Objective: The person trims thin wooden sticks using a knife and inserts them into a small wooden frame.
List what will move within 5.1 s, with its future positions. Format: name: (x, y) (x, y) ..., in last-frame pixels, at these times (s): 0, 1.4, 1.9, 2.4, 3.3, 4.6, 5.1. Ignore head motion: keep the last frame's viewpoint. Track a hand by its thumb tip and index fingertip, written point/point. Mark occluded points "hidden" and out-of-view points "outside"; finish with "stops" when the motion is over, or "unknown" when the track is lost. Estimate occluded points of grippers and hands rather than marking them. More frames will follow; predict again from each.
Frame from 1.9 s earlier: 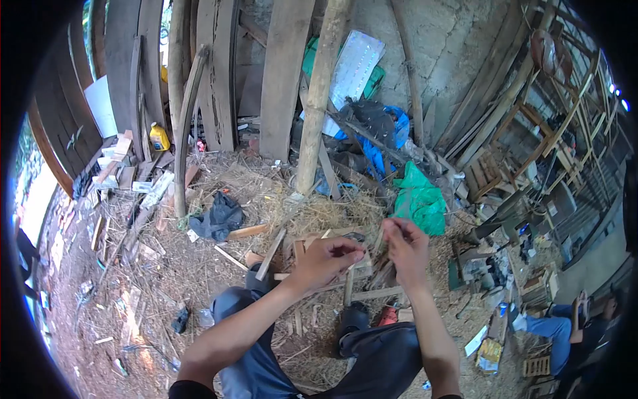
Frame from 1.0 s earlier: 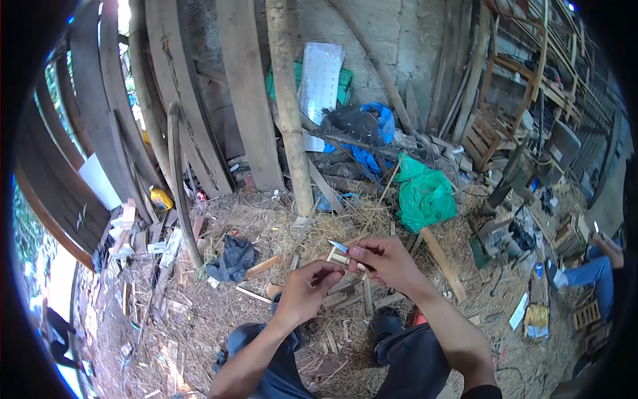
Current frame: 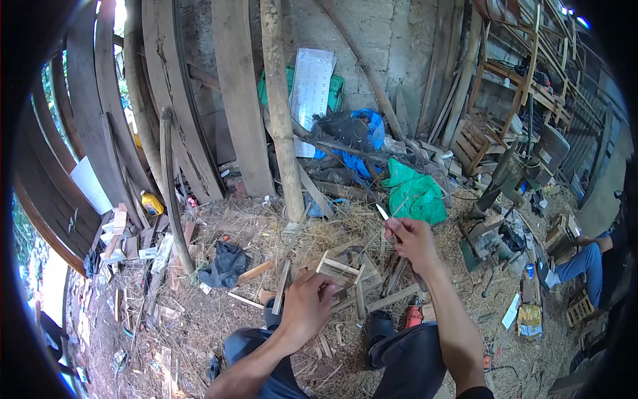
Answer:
knife with dark handle: (398, 235) (381, 242) (388, 241) (367, 250) (351, 257) (402, 229) (403, 223)
thin wooden stick: (384, 225) (384, 224) (384, 238) (372, 228) (352, 243) (354, 256) (355, 241)
left hand: (333, 287)/(331, 283) (336, 288)/(335, 284) (342, 292)/(341, 288) (335, 286)/(333, 282) (338, 274)/(343, 272) (330, 282)/(330, 279) (327, 273)/(333, 272)
right hand: (391, 220)/(384, 227) (375, 226)/(375, 244) (382, 231)/(382, 242) (362, 239)/(362, 253) (350, 250)/(352, 262) (396, 221)/(394, 232) (405, 212)/(391, 216)

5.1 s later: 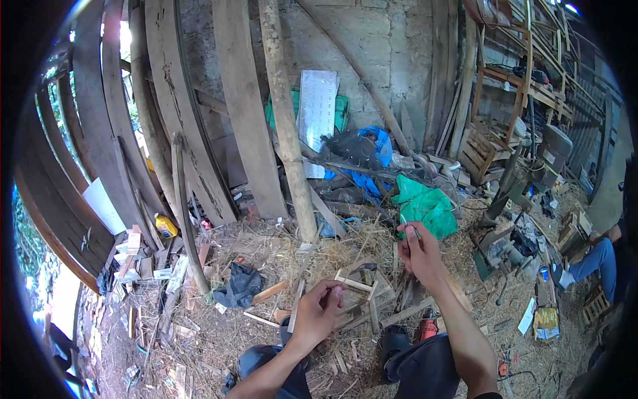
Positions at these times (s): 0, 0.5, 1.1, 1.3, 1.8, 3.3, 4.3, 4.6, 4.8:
knife with dark handle: (410, 239) (400, 234) (377, 255) (374, 255) (381, 249) (365, 262) (362, 275) (369, 275) (378, 280)
thin wooden stick: (364, 259) (367, 258) (354, 273) (350, 272) (351, 269) hidden (343, 286) (334, 321) (354, 295)
left hand: (338, 290)/(344, 289) (340, 292)/(345, 288) (336, 295)/(340, 290) (333, 293)/(336, 287) (329, 292)/(331, 284) (326, 293)/(330, 287) (335, 284)/(341, 287) (347, 288)/(351, 290) (350, 286)/(351, 286)
right hand: (410, 228)/(397, 233) (400, 232)/(391, 241) (377, 257)/(372, 262) (375, 256)/(372, 266) (382, 250)/(377, 265) (367, 268)/(364, 272) (354, 276)/(362, 280) (357, 275)/(361, 280) (363, 274)/(363, 284)

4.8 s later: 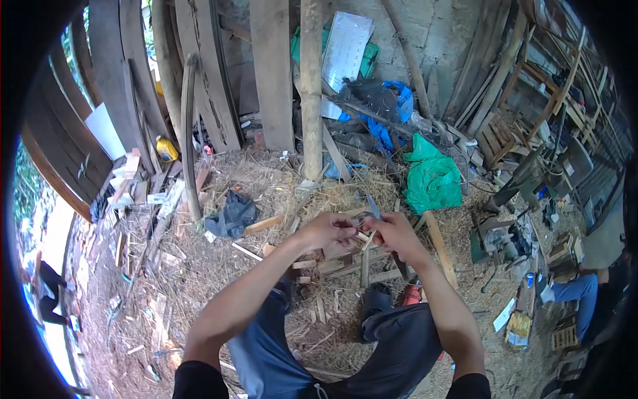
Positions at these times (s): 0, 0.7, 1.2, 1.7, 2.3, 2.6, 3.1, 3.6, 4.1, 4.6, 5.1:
knife with dark handle: (384, 228) (374, 238) (396, 228) (373, 222) (404, 218) (395, 212) (398, 221) (393, 216) (419, 188) (437, 190) (432, 190)
thin wooden stick: (355, 239) (353, 242) (360, 217) (353, 222) (357, 213) (359, 210) (367, 207) (379, 203) (394, 197) (430, 176) (428, 174)
small wooden frame: (357, 239) (357, 239) (357, 239) (357, 239) (357, 239) (357, 239) (357, 239) (364, 231) (361, 185) (367, 176) (369, 184)
left hand: (353, 230)/(353, 230) (340, 244)/(345, 240) (334, 203)/(336, 203) (341, 206)/(342, 205) (340, 220)/(331, 218) (339, 206)/(340, 209) (340, 234)/(329, 230) (350, 229)/(353, 231) (352, 188)/(348, 178) (361, 208)/(367, 191) (353, 216)/(360, 204)
right hand: (369, 218)/(367, 230) (362, 239)/(363, 249) (387, 229)/(389, 231) (362, 231)/(361, 229) (394, 221)/(396, 220) (384, 213)/(386, 210) (389, 224)/(389, 224) (383, 220)/(386, 218) (403, 181)/(399, 187) (427, 173)/(423, 179) (423, 172)/(419, 177)

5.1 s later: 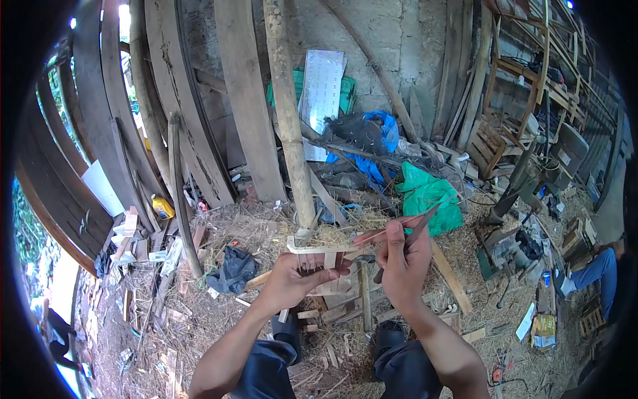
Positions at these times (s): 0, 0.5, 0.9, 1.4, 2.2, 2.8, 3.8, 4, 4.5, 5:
knife with dark handle: (411, 239) (414, 239) (411, 241) (386, 254) (368, 258) (365, 261) (391, 249) (385, 247) (439, 231) (403, 245)
thin wooden stick: (404, 223) (407, 223) (406, 220) (380, 232) (339, 204) (342, 213) (362, 222) (359, 238) (380, 232) (395, 228)
small wooden frame: (324, 259) (321, 257) (319, 257) (318, 258) (305, 257) (309, 265) (324, 272) (324, 276) (315, 291) (336, 282)
left hand: (333, 276)/(339, 262) (333, 272)/(339, 257) (331, 271)/(336, 256) (328, 268)/(337, 251) (322, 253)/(319, 237) (320, 259)/(315, 247) (335, 268)/(332, 259) (338, 276)/(334, 266) (327, 291)/(324, 282) (345, 274)/(337, 268)
right hand: (396, 223)/(395, 227) (400, 222)/(395, 225) (397, 223)/(390, 226) (369, 241)/(375, 238) (337, 259)/(342, 253) (336, 271)/(339, 270) (364, 239)/(362, 236) (358, 247)/(361, 247) (426, 214)/(425, 223) (389, 244)/(390, 243)

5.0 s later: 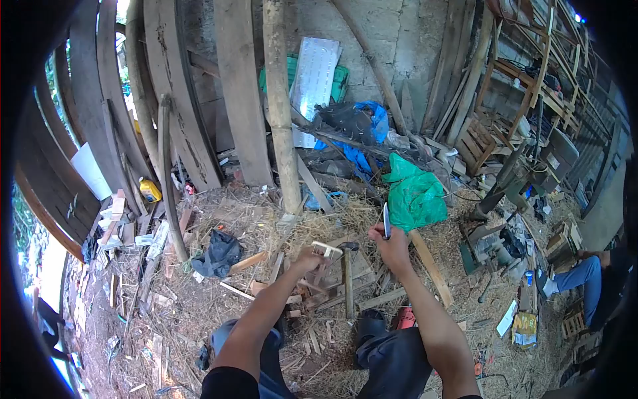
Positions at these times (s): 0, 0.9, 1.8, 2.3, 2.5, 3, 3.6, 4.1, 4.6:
knife with dark handle: (387, 233) (378, 231) (321, 258) (379, 246) (347, 260) (338, 270) (394, 245) (335, 275) (360, 264)
thin wooden stick: (380, 216) (354, 237) (328, 230) (344, 233) (337, 244) (340, 230) (349, 232) (333, 231) (342, 241)
left hand: (329, 260)/(321, 254) (342, 246)/(346, 250) (305, 257)/(311, 257) (313, 269)/(316, 270) (308, 262)/(313, 263) (317, 268)/(318, 270) (311, 271)/(313, 271) (308, 265)/(304, 263) (319, 272)/(315, 269)
right hand: (373, 232)/(374, 231) (356, 228)/(355, 223) (319, 253)/(316, 244) (370, 222)/(361, 222) (345, 240)/(335, 234) (330, 250)/(326, 255) (383, 217)/(377, 221) (323, 251)/(318, 251) (347, 235)/(342, 242)

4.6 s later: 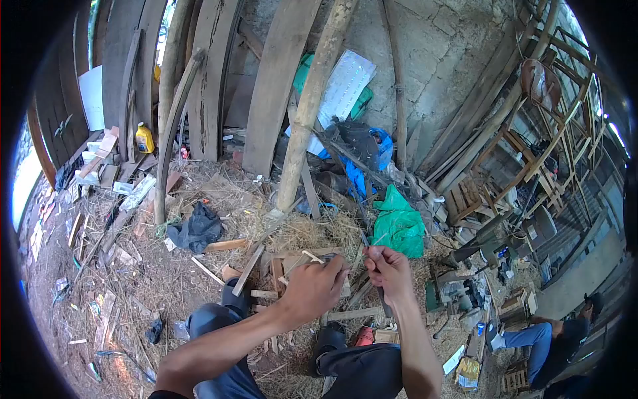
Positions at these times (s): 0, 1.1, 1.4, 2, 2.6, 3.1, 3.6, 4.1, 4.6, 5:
knife with dark handle: (377, 275) (368, 274) (360, 281) (396, 266) (380, 270) (362, 275) (379, 269) (367, 279) (401, 264) (367, 276)
right hand: (373, 247)/(364, 252) (368, 250)/(359, 255) (356, 258)/(348, 262) (403, 239)/(392, 237) (382, 244)/(371, 245) (359, 259)/(351, 264) (382, 247)/(376, 244) (363, 258)/(355, 261) (406, 237)/(396, 237) (363, 256)/(353, 259)

